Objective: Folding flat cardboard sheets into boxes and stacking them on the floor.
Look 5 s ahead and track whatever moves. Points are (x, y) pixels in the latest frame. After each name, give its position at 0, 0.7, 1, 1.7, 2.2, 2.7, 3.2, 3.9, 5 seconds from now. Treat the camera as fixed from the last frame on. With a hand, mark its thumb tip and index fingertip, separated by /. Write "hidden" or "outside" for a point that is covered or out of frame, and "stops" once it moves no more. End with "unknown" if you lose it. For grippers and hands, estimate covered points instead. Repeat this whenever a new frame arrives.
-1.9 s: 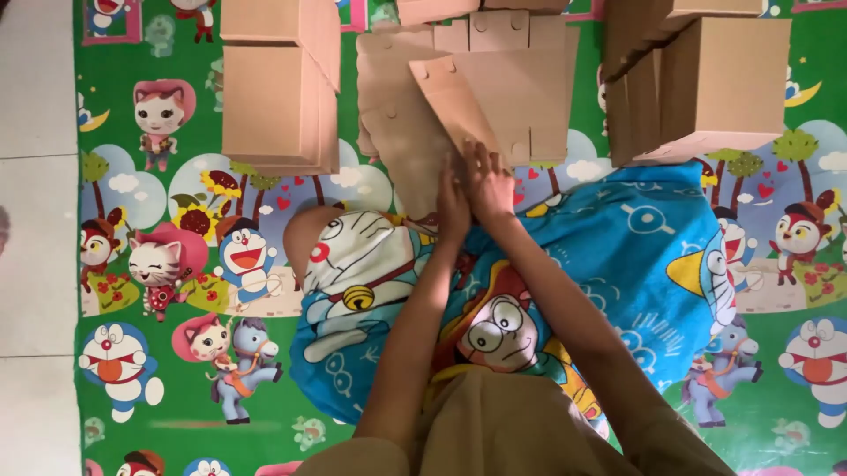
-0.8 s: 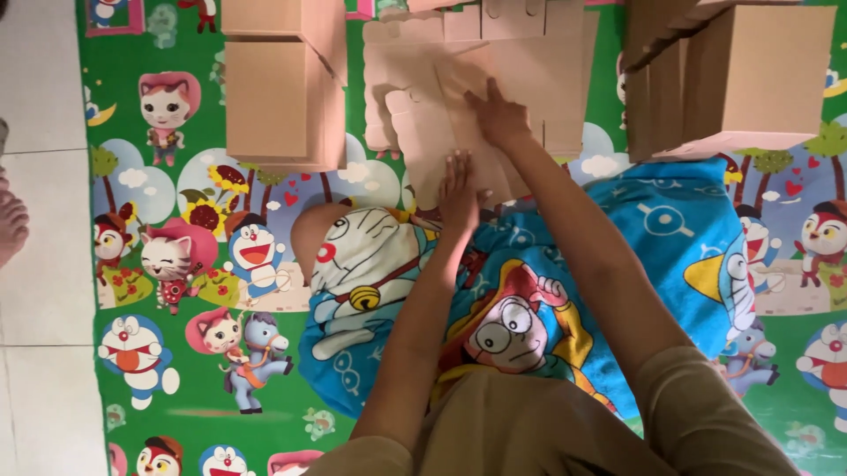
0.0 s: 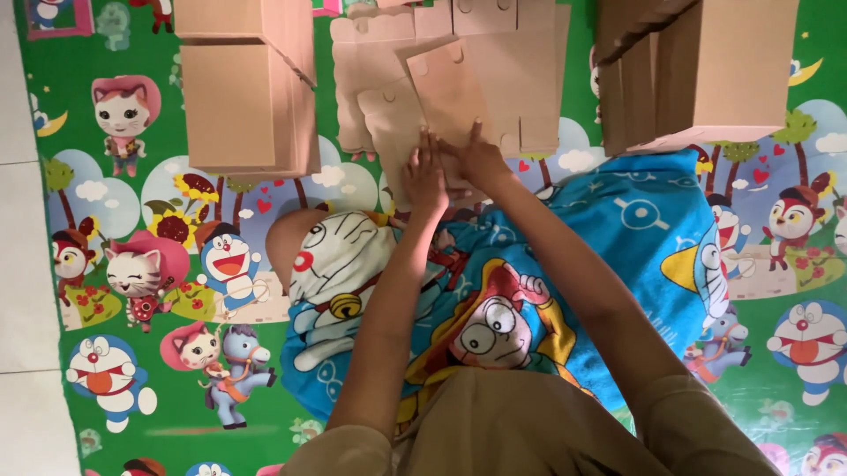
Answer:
brown die-cut cardboard box blank: (437, 130) (430, 126) (440, 117) (440, 123) (435, 119) (437, 121) (449, 119) (466, 113) (483, 114)
left hand: (435, 188)/(433, 133) (401, 178)/(379, 160) (422, 174)/(415, 156) (415, 182)/(398, 97) (410, 184)/(407, 151) (418, 173)/(406, 147) (423, 174)/(417, 150) (409, 186)/(412, 156) (519, 197)/(525, 167)
right hand: (468, 164)/(437, 139) (450, 151)/(422, 113) (455, 165)/(432, 115) (459, 166)/(432, 115) (455, 164)/(431, 115) (459, 170)/(443, 123) (464, 180)/(471, 166) (549, 194)/(542, 162) (571, 168)/(556, 134)

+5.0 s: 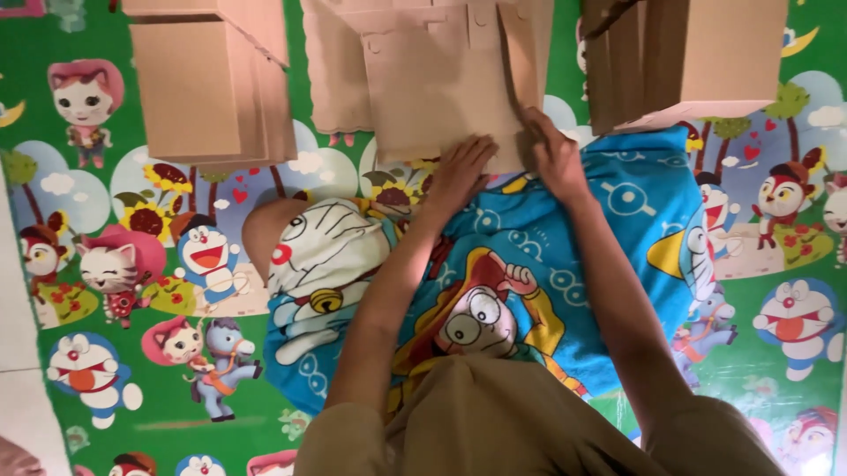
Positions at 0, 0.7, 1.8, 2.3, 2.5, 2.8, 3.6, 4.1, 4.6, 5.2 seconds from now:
brown die-cut cardboard box blank: (450, 90) (447, 95) (436, 105) (431, 103) (429, 99) (446, 98) (438, 85) stops
left hand: (492, 177)/(497, 145) (464, 118)/(459, 119) (498, 180)/(496, 136) (327, 167)/(345, 154) (333, 164)/(343, 155) (354, 155)/(346, 152) (368, 153)/(354, 133) (367, 144)/(355, 140) (377, 125)/(367, 118) (426, 169)/(413, 129)
right hand: (541, 147)/(525, 111) (532, 168)/(534, 158) (492, 154)/(521, 145) (432, 202)/(433, 178) (424, 191)/(422, 163) (444, 148)/(453, 137) (428, 143)/(448, 136) (431, 144)/(450, 131) (423, 132)/(452, 117) (424, 150)/(459, 118)

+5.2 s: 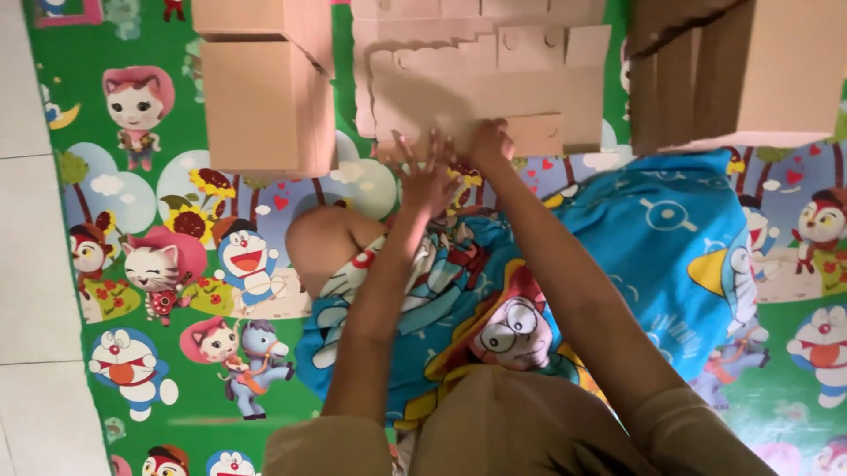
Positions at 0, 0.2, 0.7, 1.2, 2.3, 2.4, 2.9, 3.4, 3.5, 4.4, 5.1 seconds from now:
brown die-cut cardboard box blank: (483, 95) (474, 104) (486, 115) (491, 125) (488, 124) (489, 118) (488, 122) (490, 127) (490, 126) (488, 131) (487, 136)
left hand: (462, 180)/(453, 140) (457, 197)/(433, 153) (521, 98)/(517, 38) (527, 149)/(548, 106) (477, 113)/(447, 54) (468, 115)/(453, 62) (474, 123)/(455, 70) (482, 129)/(477, 87) (483, 136)/(483, 100) (495, 162)/(474, 106) (410, 110)/(389, 78)
right hand: (458, 159)/(495, 130) (477, 142)/(476, 136) (586, 89)/(581, 34) (583, 119)/(574, 78) (554, 142)/(532, 81) (554, 143)/(532, 82) (546, 141)/(529, 79) (546, 137)/(530, 78) (544, 137)/(527, 80) (516, 158)/(498, 103) (517, 161)/(502, 103)

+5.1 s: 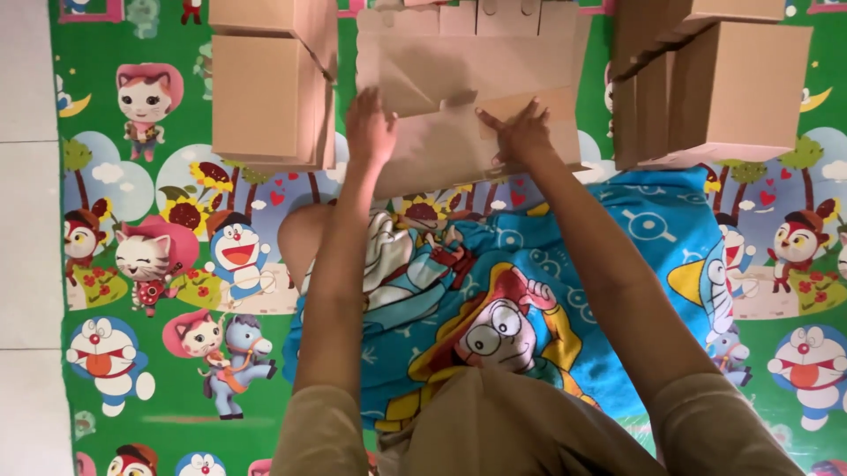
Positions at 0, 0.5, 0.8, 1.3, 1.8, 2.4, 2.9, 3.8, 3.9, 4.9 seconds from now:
brown die-cut cardboard box blank: (466, 140) (462, 132) (465, 130) (476, 127) (471, 142) (440, 144) (441, 143) (473, 135) (478, 115) (443, 105)
left hand: (397, 115)/(378, 85) (391, 149)/(380, 118) (417, 155)/(381, 114) (401, 135)/(391, 91) (595, 174)/(588, 170) (475, 179)/(473, 174) (481, 175)/(475, 165) (526, 179)/(520, 160) (550, 164)/(552, 152) (502, 178)/(492, 172)
right hand: (492, 162)/(478, 109) (489, 159)/(477, 105) (488, 157)/(477, 101) (570, 132)/(587, 116) (551, 161)/(551, 165) (488, 176)/(493, 170) (488, 173)/(494, 173) (510, 160)/(531, 172) (531, 156)/(546, 169) (517, 169)/(512, 169)

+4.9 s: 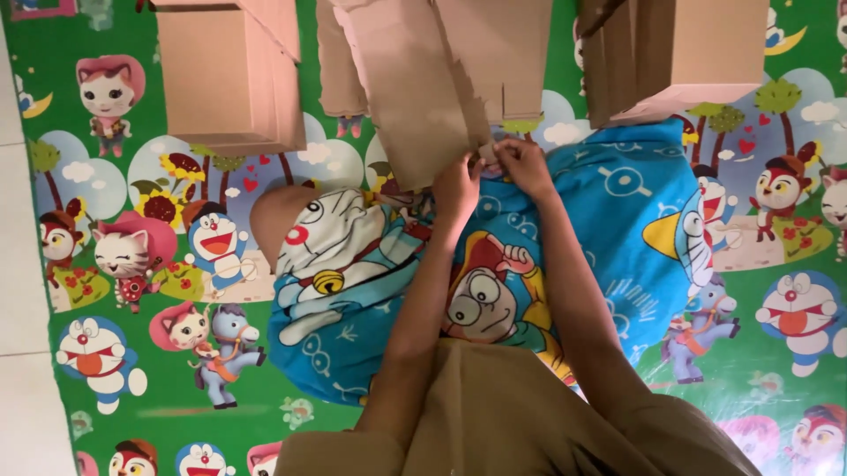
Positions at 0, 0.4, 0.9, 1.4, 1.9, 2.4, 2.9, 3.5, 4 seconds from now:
brown die-cut cardboard box blank: (417, 90) (425, 94) (427, 87) (428, 91) (430, 88) (433, 89) (439, 96) (423, 105) (433, 101)
left hand: (483, 160)/(473, 155) (484, 163)/(468, 156) (486, 166)/(470, 155) (491, 168)/(470, 152) (490, 162)/(482, 144) (488, 76)/(466, 85) (471, 135)/(474, 123) (475, 137)/(468, 126) (475, 138)/(476, 127)
right hand: (497, 150)/(493, 150) (496, 156)/(490, 157) (493, 157)/(488, 156) (496, 162)/(492, 161) (486, 160)/(490, 155) (477, 135)/(489, 135) (494, 133)/(491, 134) (486, 137)/(485, 136) (473, 137)/(479, 133)

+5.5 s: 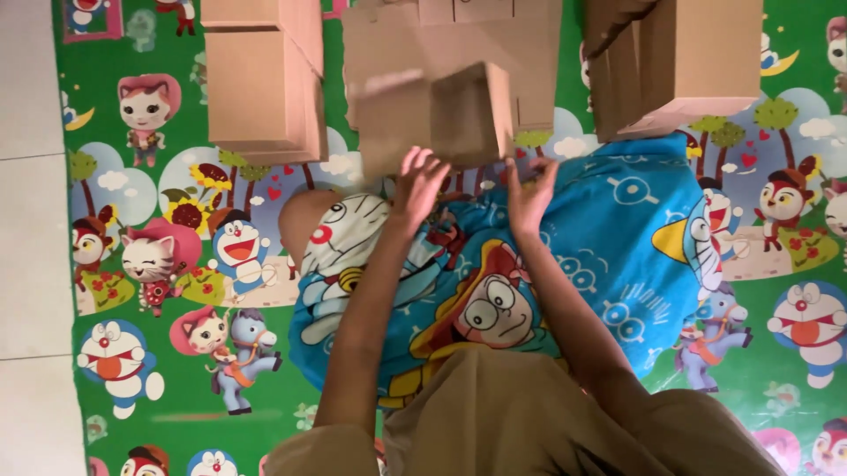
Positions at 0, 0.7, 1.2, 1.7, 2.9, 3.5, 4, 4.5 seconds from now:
brown die-cut cardboard box blank: (437, 119) (445, 130) (438, 127) (442, 129) (440, 130) (484, 107) (445, 105) (425, 128)
left hand: (444, 172)/(449, 169) (458, 171)/(448, 167) (458, 166)/(450, 163) (460, 170)/(459, 160) (459, 179)/(468, 167) (329, 220)/(313, 209) (284, 212)/(287, 209) (383, 128)/(357, 101)
right hand: (502, 162)/(521, 162) (503, 168)/(502, 173) (462, 175)/(475, 173) (471, 176)/(477, 170) (463, 172)/(477, 167) (511, 143)/(536, 159) (520, 145)/(517, 154) (535, 103)/(563, 85)

